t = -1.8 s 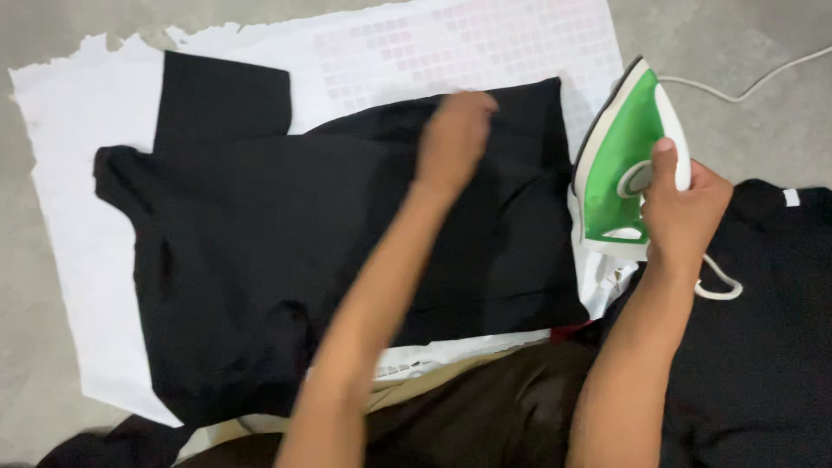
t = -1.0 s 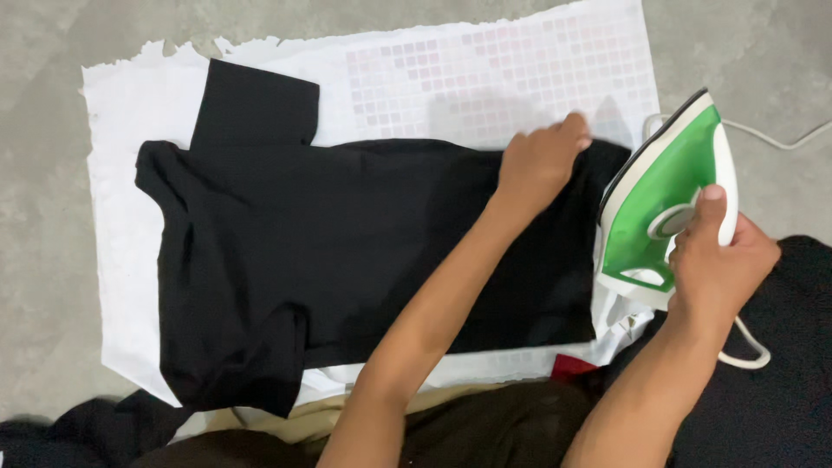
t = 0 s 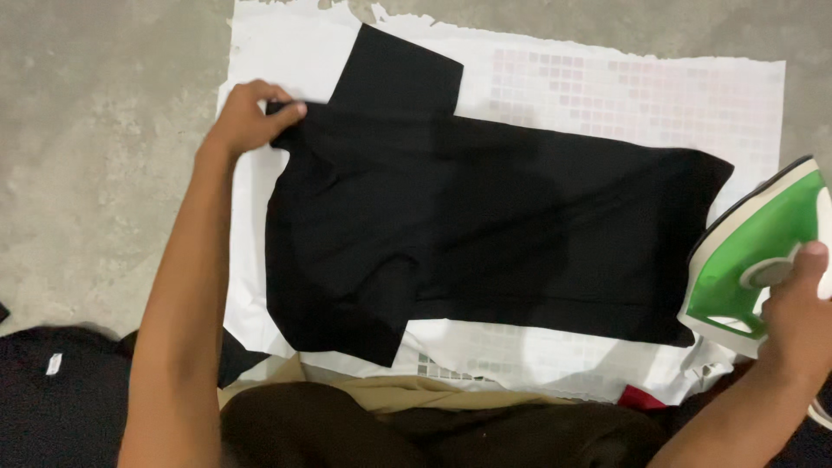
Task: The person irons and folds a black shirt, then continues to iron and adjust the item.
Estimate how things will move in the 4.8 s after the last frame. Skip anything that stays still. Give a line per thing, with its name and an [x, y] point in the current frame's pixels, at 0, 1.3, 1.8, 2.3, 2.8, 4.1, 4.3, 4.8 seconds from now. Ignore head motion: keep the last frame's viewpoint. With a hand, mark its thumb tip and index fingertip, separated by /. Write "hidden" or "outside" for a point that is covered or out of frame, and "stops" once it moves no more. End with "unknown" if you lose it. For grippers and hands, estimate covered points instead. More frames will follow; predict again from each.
black T-shirt: [474, 214] [437, 205] [468, 207] [466, 213] [465, 214] [490, 199] [501, 198] [496, 196]
green and white iron: [761, 260] [767, 255] [747, 253] [699, 254] [699, 256] [677, 253] stops
left hand: [302, 110]/[292, 106] [691, 135]/[693, 121] [402, 300]/[398, 245] [300, 243]/[292, 214] [285, 204]/[258, 223] [343, 228]/[337, 196] [361, 200]/[357, 194] [323, 273]/[321, 253]
right hand: [818, 242]/[778, 292] [819, 245]/[788, 294] [802, 240]/[804, 257] [738, 236]/[771, 267] [740, 234]/[722, 285] [710, 238]/[718, 256] [715, 239]/[724, 259] [716, 238]/[717, 251]

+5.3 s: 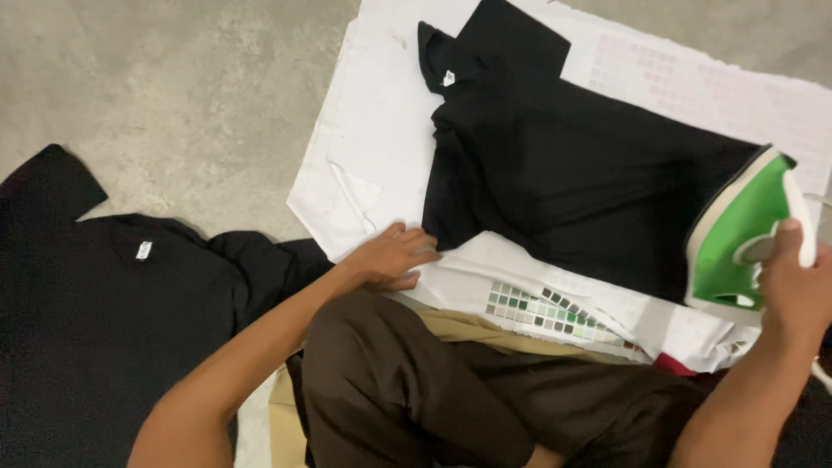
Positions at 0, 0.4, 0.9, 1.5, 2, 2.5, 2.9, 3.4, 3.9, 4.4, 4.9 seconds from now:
green and white iron: [746, 237] [727, 231] [716, 228] [702, 229] [699, 229] [520, 212] [459, 206] [465, 191] [452, 186] [435, 205] [423, 217]
left hand: [418, 277]/[439, 256] [418, 204]/[422, 183] [438, 202]/[417, 193] [442, 128]/[437, 100] [424, 163]/[422, 137] [398, 257]/[423, 239] [405, 266]/[429, 248] [405, 274]/[430, 253] [405, 271]/[430, 252] [365, 244]/[370, 210] [366, 245]/[357, 219]
right hand: [792, 223]/[786, 246] [768, 219]/[751, 260] [752, 218]/[735, 262] [735, 216]/[731, 265] [729, 218]/[717, 250] [524, 202]/[547, 206] [452, 184]/[479, 192] [462, 163]/[487, 176] [437, 161]/[467, 169] [410, 187]/[446, 191] [389, 214]/[426, 204]

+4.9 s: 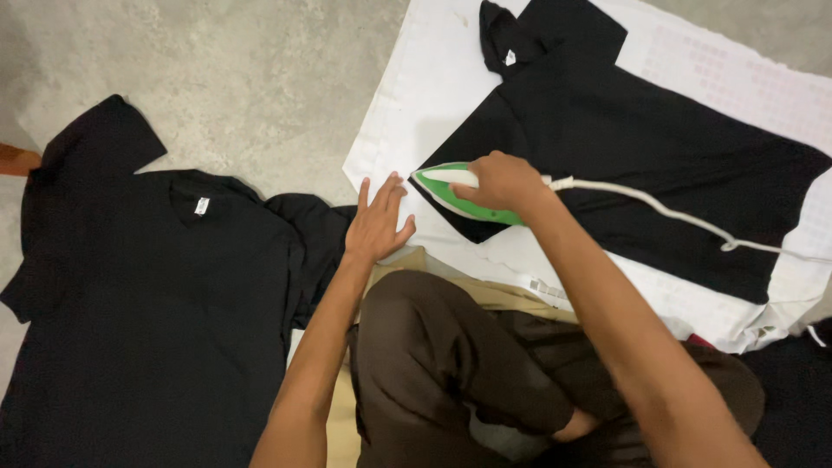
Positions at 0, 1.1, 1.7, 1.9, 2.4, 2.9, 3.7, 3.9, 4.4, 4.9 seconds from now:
black T-shirt: [611, 152] [611, 152] [611, 152] [611, 152] [611, 152] [611, 152] [611, 152] [611, 152] [615, 168] [600, 168]
green and white iron: [474, 192] [490, 234] [477, 213] [481, 184] [501, 159] [500, 150] [519, 248] [573, 245] [749, 251] outside
left hand: [413, 217]/[405, 192] [414, 218]/[426, 189] [412, 217]/[427, 190] [411, 218]/[427, 191] [411, 217]/[428, 190] [410, 217]/[427, 190] [403, 196]/[422, 178] [408, 186]/[418, 179] [431, 265]/[410, 270] [490, 289]/[470, 271]
right hand: [445, 186]/[475, 181] [470, 220]/[499, 221] [462, 193]/[487, 200] [470, 158]/[495, 173] [496, 123]/[515, 138] [490, 117]/[513, 131] [502, 245]/[525, 242] [579, 240]/[595, 245] [773, 243]/[765, 274] outside

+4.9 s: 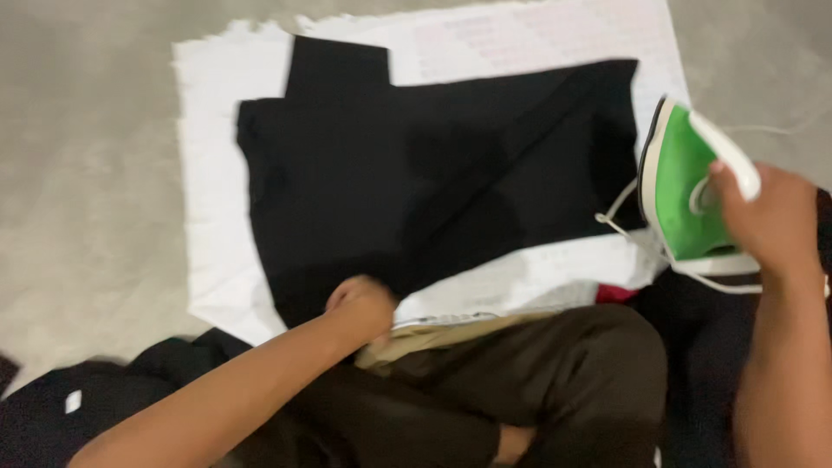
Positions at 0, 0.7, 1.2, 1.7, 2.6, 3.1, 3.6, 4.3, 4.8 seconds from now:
green and white iron: [698, 189] [816, 120] [542, 180] [394, 237] [332, 221] [533, 188] [393, 219] [495, 224] [468, 167]
left hand: [384, 339]/[357, 331] [631, 249]/[640, 241] [452, 214]/[461, 209] [323, 277]/[281, 200] [313, 274]/[250, 208] [313, 281]/[257, 213] [338, 284]/[283, 201] stops
right hand: [719, 167]/[734, 199] outside/[818, 89] [535, 185]/[556, 168] [371, 251]/[391, 229] [302, 231]/[330, 214] [517, 195]/[546, 183] [354, 230]/[384, 218] [472, 245]/[505, 230] [442, 142]/[483, 156]

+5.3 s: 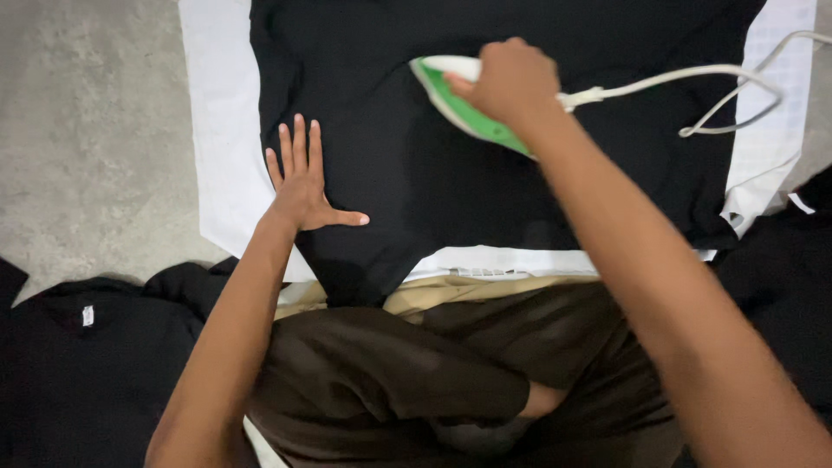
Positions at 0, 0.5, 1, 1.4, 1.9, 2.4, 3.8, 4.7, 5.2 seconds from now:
black T-shirt: [468, 110] [468, 110] [468, 110] [468, 110] [468, 110] [468, 110] [468, 110] [483, 137] [483, 131]
green and white iron: [478, 104] [645, 119] [507, 93] [605, 89] [554, 129] [668, 150] [546, 86] [709, 123] [718, 107]
left hand: [370, 222]/[313, 124] [430, 256]/[442, 216] [420, 181]/[420, 153] [395, 130]/[378, 86] [395, 139]/[380, 92] [393, 135]/[376, 89] [396, 134]/[372, 86] outside outside
right hand: [445, 79]/[492, 73] [626, 83]/[669, 104] [473, 91]/[520, 77] [578, 55]/[631, 62] [517, 140]/[549, 127] [646, 159]/[677, 155] [520, 59]/[557, 65] [730, 80]/[745, 145] [744, 68]/[733, 117]

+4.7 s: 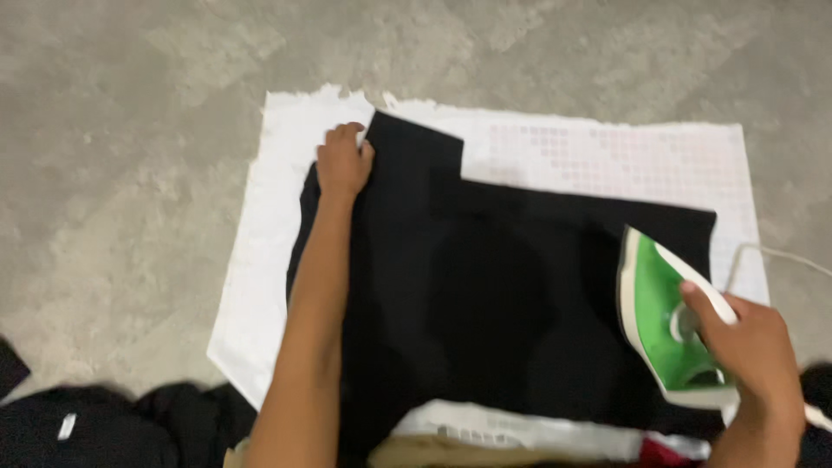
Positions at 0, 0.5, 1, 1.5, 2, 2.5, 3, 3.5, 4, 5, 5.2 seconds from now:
black T-shirt: [481, 292] [482, 287] [453, 253] [441, 245] [444, 240] [452, 238] [438, 235] [476, 243] [473, 263] [462, 250] [462, 250]
green and white iron: [676, 319] [683, 304] [677, 295] [732, 303] [759, 305] [752, 309] [764, 301] [794, 321] [733, 296] [439, 224] [424, 231]
left hand: [365, 143]/[362, 130] [377, 73]/[372, 81] [500, 91]/[505, 75] [617, 238]/[631, 244] [633, 260]/[635, 247] [661, 254]/[676, 230] [684, 161]/[696, 151] [660, 419]/[669, 373] [657, 447]/[666, 449] [364, 262]/[359, 223] [364, 263]/[363, 223]
right hand: [688, 287]/[711, 344] [699, 278]/[698, 314] [690, 275]/[700, 320] [759, 284]/[755, 327] [791, 290]/[794, 342] [783, 300]/[769, 335] [789, 287]/[802, 342] [830, 307]/[830, 358] [756, 274]/[774, 330] [424, 198]/[456, 203] [398, 213]/[432, 213]

